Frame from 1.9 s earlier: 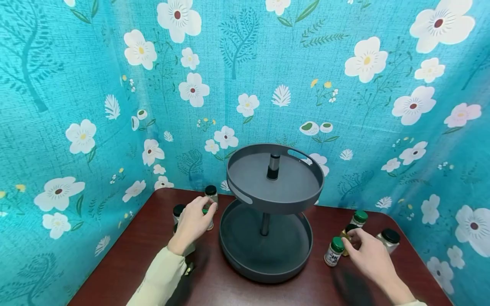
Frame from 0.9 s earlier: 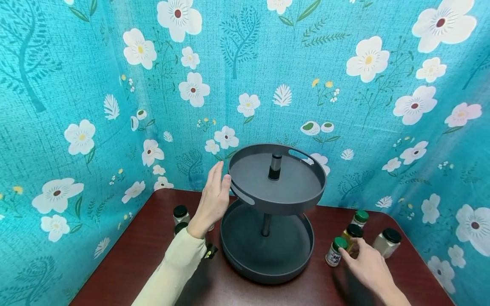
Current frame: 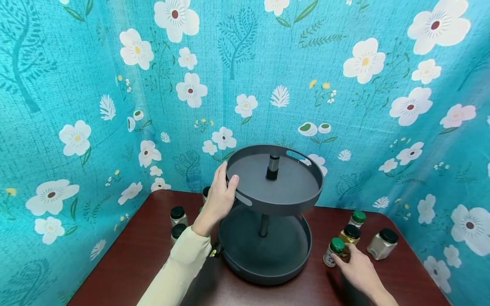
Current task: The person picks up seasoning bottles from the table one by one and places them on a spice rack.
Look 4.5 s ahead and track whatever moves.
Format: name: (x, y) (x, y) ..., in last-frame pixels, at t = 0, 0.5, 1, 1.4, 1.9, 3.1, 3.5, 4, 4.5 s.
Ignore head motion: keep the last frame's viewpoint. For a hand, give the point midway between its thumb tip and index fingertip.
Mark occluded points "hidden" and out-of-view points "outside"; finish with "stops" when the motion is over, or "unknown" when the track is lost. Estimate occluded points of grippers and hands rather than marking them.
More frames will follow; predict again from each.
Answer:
green-capped seasoning bottle with white label: (333, 252) (334, 252) (334, 252) (333, 252) (336, 251) (338, 242) (340, 236) (343, 232) (344, 228)
right hand: (341, 252) (338, 252) (335, 251) (336, 255) (336, 252) (337, 243) (340, 237) (342, 231) (343, 227)

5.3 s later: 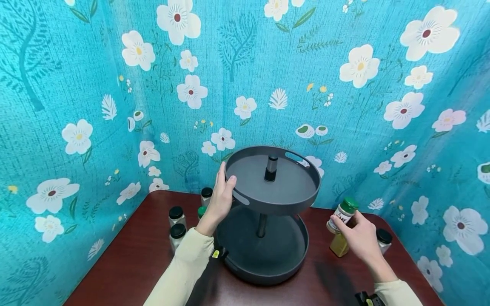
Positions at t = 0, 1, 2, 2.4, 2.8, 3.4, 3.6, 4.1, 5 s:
green-capped seasoning bottle with white label: (342, 215) (344, 197) (346, 186) (344, 179) (344, 175) (339, 169) (337, 169) (331, 167) (318, 163)
right hand: (342, 213) (343, 196) (344, 185) (342, 180) (342, 175) (336, 170) (335, 169) (328, 167) (317, 165)

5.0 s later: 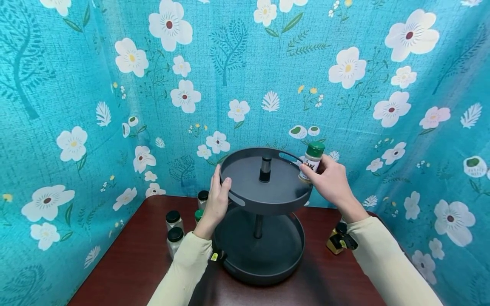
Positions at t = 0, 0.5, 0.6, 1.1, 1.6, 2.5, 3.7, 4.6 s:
green-capped seasoning bottle with white label: (311, 162) (303, 162) (300, 162) (291, 166) (288, 167) (287, 167) (285, 162) (285, 162)
right hand: (309, 164) (301, 165) (299, 166) (293, 168) (290, 167) (290, 167) (342, 180) (352, 216)

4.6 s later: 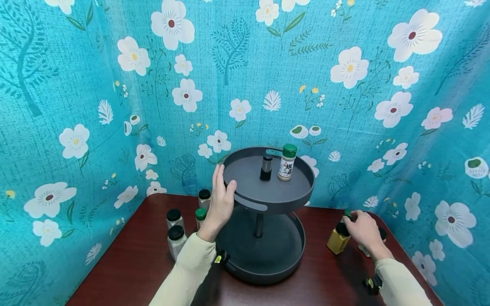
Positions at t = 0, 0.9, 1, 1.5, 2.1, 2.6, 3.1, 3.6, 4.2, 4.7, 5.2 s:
right hand: (352, 216) (345, 226) (345, 228) (346, 236) (345, 238) (345, 237) (345, 238) (344, 238) (344, 235) (341, 231) (340, 230)

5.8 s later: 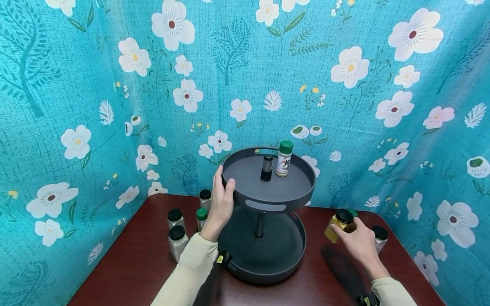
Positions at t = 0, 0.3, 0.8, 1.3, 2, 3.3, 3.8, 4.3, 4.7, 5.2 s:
black-lidded jar of yellow powder: (338, 226) (339, 224) (339, 220) (340, 218) (342, 210) (343, 197) (342, 193) (340, 187) (340, 181) (339, 174)
right hand: (344, 226) (344, 223) (345, 218) (346, 216) (348, 209) (349, 195) (347, 191) (345, 185) (344, 180) (344, 172)

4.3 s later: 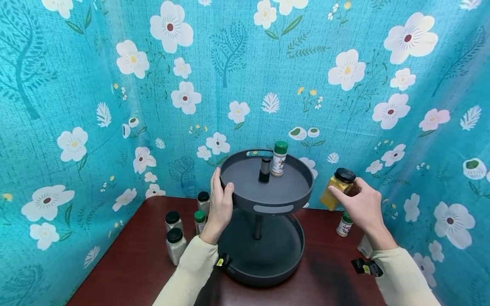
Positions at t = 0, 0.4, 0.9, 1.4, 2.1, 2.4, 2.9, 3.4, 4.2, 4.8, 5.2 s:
black-lidded jar of yellow powder: (338, 189) (337, 183) (337, 176) (338, 169) (329, 161) (322, 161) (310, 160) (300, 164) (296, 169) stops
right hand: (342, 187) (341, 181) (342, 174) (343, 164) (333, 156) (326, 157) (314, 158) (305, 161) (299, 166) stops

